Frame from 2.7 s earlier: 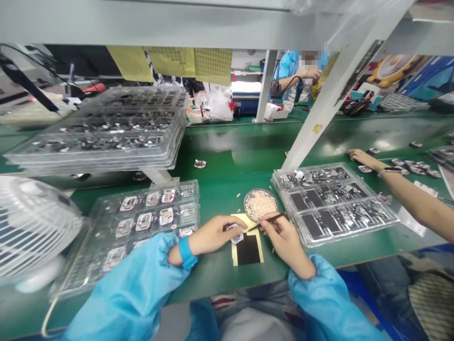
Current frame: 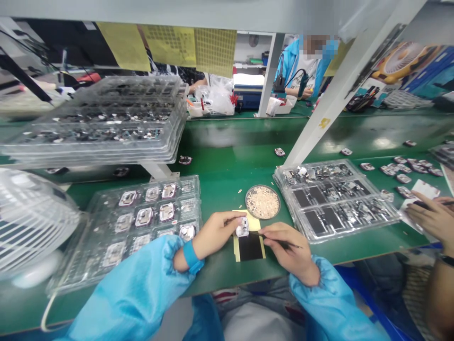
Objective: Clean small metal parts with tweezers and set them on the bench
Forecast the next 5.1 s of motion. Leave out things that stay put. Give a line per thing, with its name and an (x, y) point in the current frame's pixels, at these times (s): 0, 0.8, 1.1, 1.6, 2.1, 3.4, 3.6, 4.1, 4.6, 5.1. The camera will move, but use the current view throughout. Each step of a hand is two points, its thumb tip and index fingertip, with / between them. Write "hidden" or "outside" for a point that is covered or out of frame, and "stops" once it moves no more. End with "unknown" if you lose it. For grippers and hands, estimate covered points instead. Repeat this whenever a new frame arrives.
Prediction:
black tweezers: (273, 238) (329, 179) (309, 165) (294, 212) (270, 228) (265, 221) (265, 220) (265, 221) (264, 223) (271, 201)
small pink-and-white square housing: (242, 227) (250, 233) (247, 237) (249, 233) (252, 228) (250, 224) (252, 224) (251, 223) (246, 223) (239, 214)
small screen module with metal connector: hidden (307, 170) (303, 168) (277, 216) (254, 225) (250, 222) (251, 222) (251, 221) (247, 220) (241, 212)
left hand: (244, 219)/(248, 216) (254, 226)/(249, 225) (256, 225)/(251, 229) (256, 222)/(254, 228) (251, 229)/(255, 217) (254, 232)/(256, 217) (252, 229)/(257, 216) (248, 226)/(254, 220) (245, 225)/(253, 218) (237, 213)/(243, 204)
right hand: (268, 241)/(266, 238) (319, 181)/(316, 183) (300, 169)/(307, 171) (281, 217)/(281, 211) (257, 230)/(270, 231) (250, 225)/(253, 220) (248, 225)/(252, 223) (250, 222)/(254, 223) (254, 225)/(252, 223) (265, 205)/(262, 204)

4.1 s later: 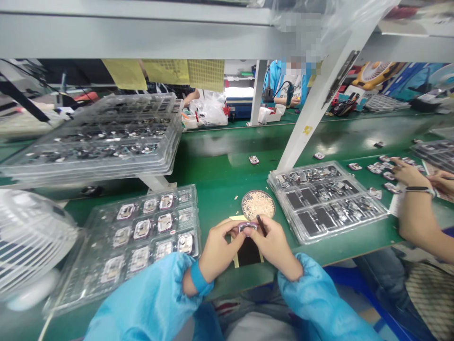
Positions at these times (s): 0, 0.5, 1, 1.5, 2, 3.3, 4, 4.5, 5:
black tweezers: (261, 225) (260, 227) (265, 206) (277, 234) (272, 228) (261, 232) (267, 233) stops
small pink-and-white square housing: (247, 227) (242, 227) (235, 219) (208, 167) stops
small pink-and-white square housing: (254, 159) (254, 159) (254, 159) (254, 159) (249, 205) (233, 230) (235, 229) stops
small screen module with metal connector: (247, 225) (243, 225) (237, 218) hidden hidden hidden hidden hidden hidden
left hand: (245, 231)/(250, 224) (241, 231)/(249, 223) (233, 219)/(238, 210) (242, 166)/(236, 158) (255, 215)/(248, 202) (237, 228)/(236, 226) (237, 229)/(238, 225) (243, 236)/(242, 227) (247, 233)/(244, 225)
right hand: (246, 227)/(251, 227) (250, 230)/(248, 227) (260, 210)/(257, 208) (271, 231)/(265, 232) (263, 229)/(260, 230) (251, 235)/(250, 233) (253, 236)/(254, 233) (253, 235)/(254, 229) (251, 235)/(251, 230)

